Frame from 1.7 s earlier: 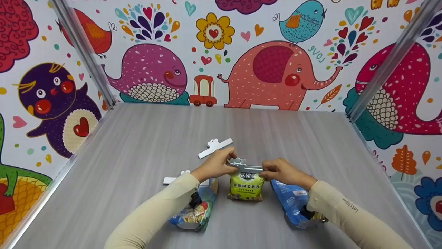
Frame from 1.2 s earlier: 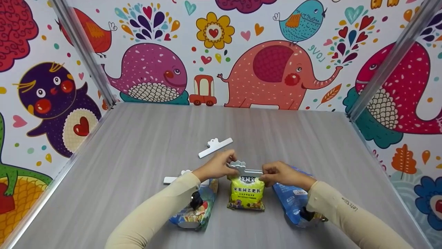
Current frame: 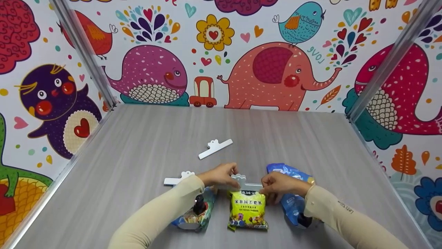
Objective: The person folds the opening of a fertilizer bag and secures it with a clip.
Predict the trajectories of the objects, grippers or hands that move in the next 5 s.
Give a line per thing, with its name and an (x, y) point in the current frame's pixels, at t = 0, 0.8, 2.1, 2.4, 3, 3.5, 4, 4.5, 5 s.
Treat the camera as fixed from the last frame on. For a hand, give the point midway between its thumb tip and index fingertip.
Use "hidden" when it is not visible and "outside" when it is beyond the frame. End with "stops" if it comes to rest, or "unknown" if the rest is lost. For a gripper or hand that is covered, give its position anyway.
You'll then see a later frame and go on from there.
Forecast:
yellow fertilizer bag: (248, 210) (247, 216) stops
gray bag clip: (240, 183) (238, 190) (237, 192) (237, 192) (237, 192) (257, 194) stops
left hand: (237, 185) (236, 191) (236, 193) (235, 194) (236, 192) (249, 174) (258, 161) (261, 156) (261, 160)
right hand: (264, 195) (262, 202) (261, 204) (262, 205) (268, 198) (276, 181) (288, 167) (296, 162) (305, 163)

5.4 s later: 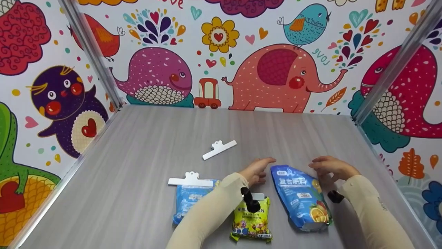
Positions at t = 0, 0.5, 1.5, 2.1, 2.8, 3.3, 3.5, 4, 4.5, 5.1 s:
left hand: (268, 164) (275, 166) (276, 168) (278, 169) (276, 170) (275, 169) (274, 168) (275, 167) (277, 166) (277, 162)
right hand: (312, 167) (307, 168) (305, 172) (303, 174) (303, 177) (303, 175) (303, 175) (305, 173) (306, 172) (307, 168)

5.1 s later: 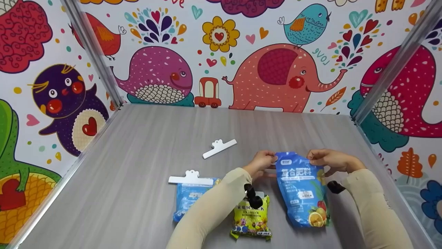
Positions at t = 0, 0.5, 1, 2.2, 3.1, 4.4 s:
blue fertilizer pouch with fruit pictures: (303, 190) (302, 186) (302, 182) (299, 173) (297, 167) (293, 163)
left hand: (277, 161) (278, 156) (278, 154) (279, 147) (279, 143) (278, 142)
right hand: (307, 166) (309, 163) (310, 160) (312, 152) stops

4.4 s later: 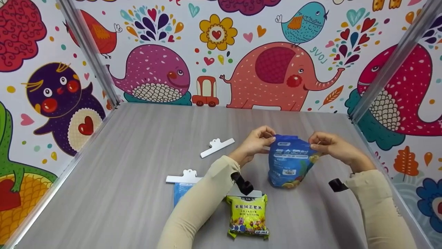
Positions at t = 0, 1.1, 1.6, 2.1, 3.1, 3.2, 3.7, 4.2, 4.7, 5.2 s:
left hand: (275, 141) (276, 143) (276, 144) (275, 144) (283, 144) (285, 146) (291, 154) stops
right hand: (309, 150) (310, 153) (311, 154) (311, 154) (306, 156) (306, 157) (302, 159) (299, 160) stops

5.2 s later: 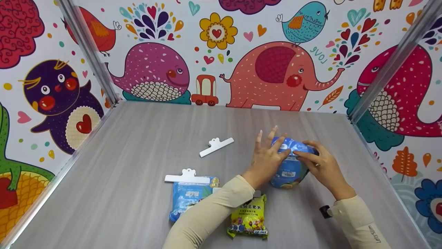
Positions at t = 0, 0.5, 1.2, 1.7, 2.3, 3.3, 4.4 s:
blue fertilizer pouch with fruit pictures: (290, 164) (288, 166) (287, 171) stops
left hand: (289, 156) (288, 157) (284, 158) (283, 158) (283, 158) (281, 160) (280, 163)

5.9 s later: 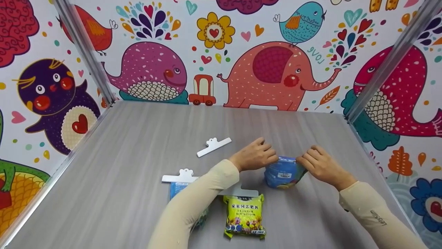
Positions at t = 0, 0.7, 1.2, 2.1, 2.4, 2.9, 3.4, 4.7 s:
left hand: (274, 162) (275, 161) (275, 161) (269, 160) (269, 160) (270, 160) (266, 159) (231, 137)
right hand: (298, 167) (300, 165) (301, 167) (307, 171) stops

